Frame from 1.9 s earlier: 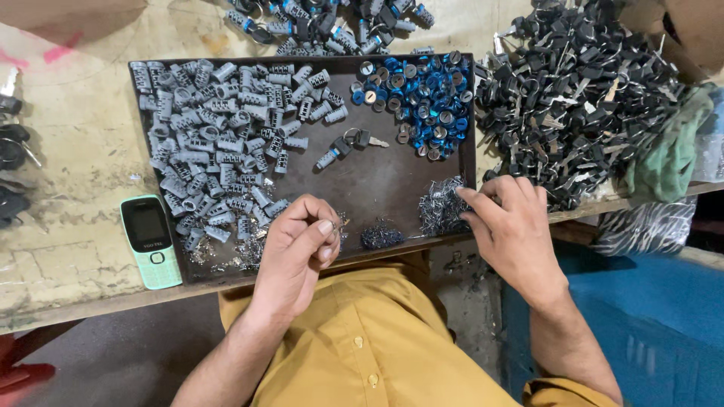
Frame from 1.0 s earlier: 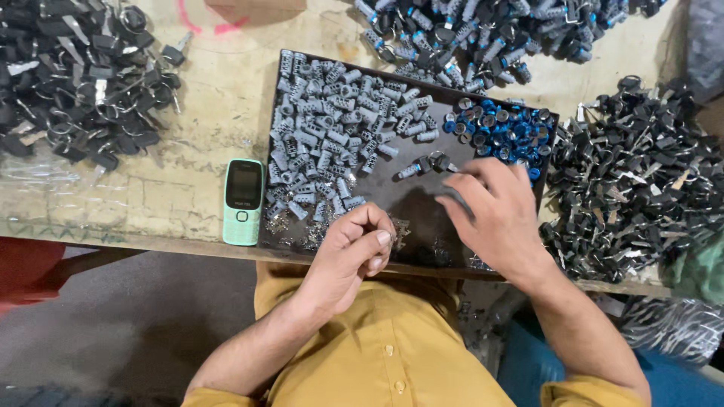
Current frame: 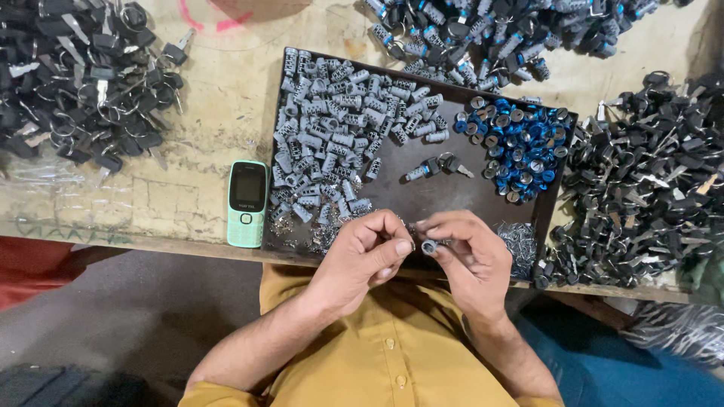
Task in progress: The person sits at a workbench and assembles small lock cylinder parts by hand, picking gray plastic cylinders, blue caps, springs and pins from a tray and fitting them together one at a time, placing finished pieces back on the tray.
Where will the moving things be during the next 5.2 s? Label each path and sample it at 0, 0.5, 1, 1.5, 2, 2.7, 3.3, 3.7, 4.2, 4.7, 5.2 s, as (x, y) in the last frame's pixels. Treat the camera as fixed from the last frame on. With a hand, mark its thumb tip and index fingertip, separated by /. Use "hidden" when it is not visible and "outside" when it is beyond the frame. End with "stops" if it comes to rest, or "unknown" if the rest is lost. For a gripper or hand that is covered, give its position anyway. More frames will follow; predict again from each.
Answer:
black keys on ring with lock cylinder: (440, 166) (440, 166) (440, 166) (440, 166) (440, 166) (440, 166) (440, 166) (440, 166) (440, 166) (425, 176) (419, 190)
gray plastic cylinder: (429, 246) (420, 255) (415, 266) (420, 248) hidden hidden (422, 259) (416, 261) (400, 250) (382, 234) (378, 228)
blue metal cap: hidden hidden hidden hidden hidden hidden (428, 255) (422, 261) (410, 250) (391, 235) (386, 229)
left hand: (407, 244)/(401, 249) (409, 253)/(399, 255) (411, 264)/(392, 262) (401, 275)/(419, 257) (396, 259)/(396, 251) (409, 265)/(407, 260) (422, 269)/(417, 261) (419, 263)/(417, 243) (407, 253)/(410, 243) (391, 240)/(395, 230) (386, 232)/(388, 225)
right hand: (433, 249)/(434, 237) (421, 257)/(431, 246) (423, 262)/(428, 256) (413, 253)/(433, 249) (495, 175)/(501, 166) (501, 179)/(510, 176) (432, 263)/(433, 247) (426, 272)/(427, 251) (411, 268)/(426, 226) (455, 187)/(459, 177) (440, 202)/(440, 180)

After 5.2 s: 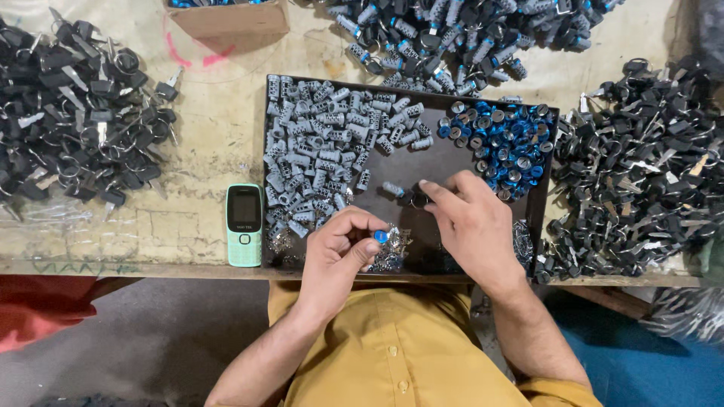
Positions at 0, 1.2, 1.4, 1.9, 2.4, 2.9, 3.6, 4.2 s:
black keys on ring with lock cylinder: (412, 196) (412, 273) (426, 281) (429, 278) (411, 257) (429, 266) stops
gray plastic cylinder: (372, 236) (382, 252) (389, 254) hidden hidden hidden hidden hidden
blue metal cap: (380, 236) (392, 254) (399, 258) (413, 268) (397, 252) (403, 265) (399, 259) (416, 265)
left hand: (381, 240)/(382, 232) (392, 255)/(390, 242) (396, 258)/(399, 243) (400, 268)/(416, 256) (395, 260)/(396, 243) (397, 257)/(408, 256) (393, 260)/(400, 252) (409, 272)/(412, 252)
right hand: (431, 206)/(429, 184) (422, 265)/(417, 251) (429, 273)/(424, 260) (427, 269)/(432, 223) (409, 255)/(398, 223) (400, 271)/(410, 249) (416, 276)/(420, 244) (396, 294)/(402, 218)

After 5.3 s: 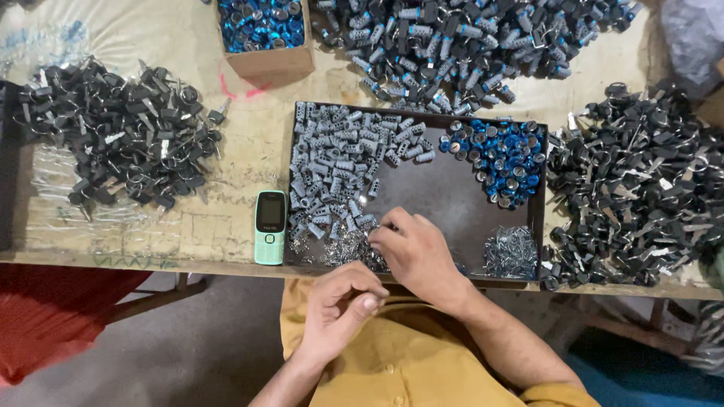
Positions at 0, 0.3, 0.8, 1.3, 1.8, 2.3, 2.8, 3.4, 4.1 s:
left hand: (376, 296)/(381, 295) (377, 284)/(376, 283) (370, 252)/(368, 247) (397, 288)/(397, 281) (403, 289)/(396, 287) (395, 271)/(388, 273) (424, 269)/(421, 271) (420, 266)/(419, 269) (419, 266)/(417, 266)
right hand: (377, 248)/(375, 240) (385, 240)/(373, 232) (391, 243)/(390, 238) (408, 292)/(414, 278) (429, 279)/(439, 260) (452, 239)/(452, 234) (432, 272)/(438, 264) (436, 267)/(435, 259) (433, 271)/(434, 260)

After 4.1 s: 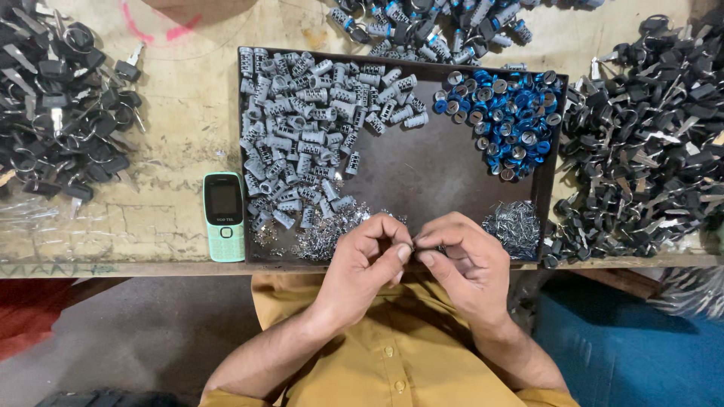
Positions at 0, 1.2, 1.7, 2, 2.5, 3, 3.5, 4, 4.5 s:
right hand: (425, 255)/(425, 244) (428, 250)/(425, 248) (428, 253)/(427, 248) (429, 246)/(426, 237) (506, 217)/(516, 212) (496, 207)/(499, 200) (476, 209)/(483, 206) (417, 248)/(429, 244) (419, 249)/(435, 245)

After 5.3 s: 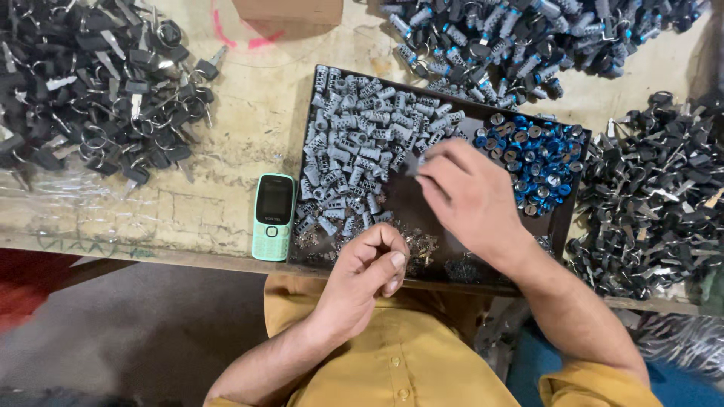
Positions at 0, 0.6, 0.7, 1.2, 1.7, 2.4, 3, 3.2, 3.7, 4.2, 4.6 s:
gray plastic cylinder: (414, 165) (435, 259) (439, 264) (436, 277) (432, 273) (415, 268) (428, 269) (433, 269) (424, 279) (412, 262) (414, 261)
blue metal cap: hidden hidden hidden hidden hidden hidden (443, 255) (437, 265) (430, 277) (422, 264) (425, 264)
left hand: (402, 254)/(398, 261) (423, 263)/(416, 269) (424, 265)/(417, 270) (428, 280)/(413, 276) (422, 269)/(412, 270) (415, 265)/(412, 261) (424, 278)/(423, 269) (434, 280)/(431, 271) (433, 285)/(435, 240) (421, 269)/(422, 258) (425, 267)/(423, 256)
right hand: (419, 181)/(424, 171) (438, 263)/(439, 245) (437, 266)/(444, 253) (442, 271)/(447, 262) (442, 270)/(445, 260) (465, 208)/(477, 195) (455, 261)/(450, 245) (442, 277)/(443, 253) (422, 308)/(440, 270) (580, 235)/(591, 211) (642, 219)/(648, 215)

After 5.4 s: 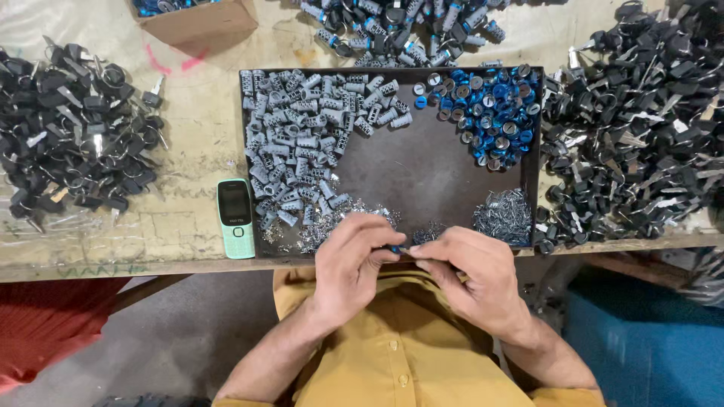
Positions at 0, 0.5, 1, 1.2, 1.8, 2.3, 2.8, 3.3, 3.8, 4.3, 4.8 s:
gray plastic cylinder: (387, 248) (403, 181) (369, 170) stops
blue metal cap: (396, 249) (414, 181) (379, 168) stops
pair of black keys on ring: (412, 251) (432, 179) (405, 158) stops
left hand: (389, 250)/(396, 235) (358, 234)/(343, 213) (336, 229)/(331, 222) (338, 231)/(333, 226) (337, 226)/(332, 221) (389, 277)/(387, 276) (403, 277)/(399, 274) (388, 258)/(385, 263) (379, 253)/(378, 258) (401, 257)/(397, 259) (411, 255)/(408, 254)
right hand: (423, 261)/(421, 249) (425, 187)/(421, 168) (379, 209)/(369, 205) (386, 198)/(382, 191) (381, 197)/(379, 188) (394, 285)/(397, 275) (416, 266)/(424, 244) (450, 213)/(441, 199) (446, 208)/(447, 199) (433, 247)/(433, 242) (426, 254)/(427, 251)

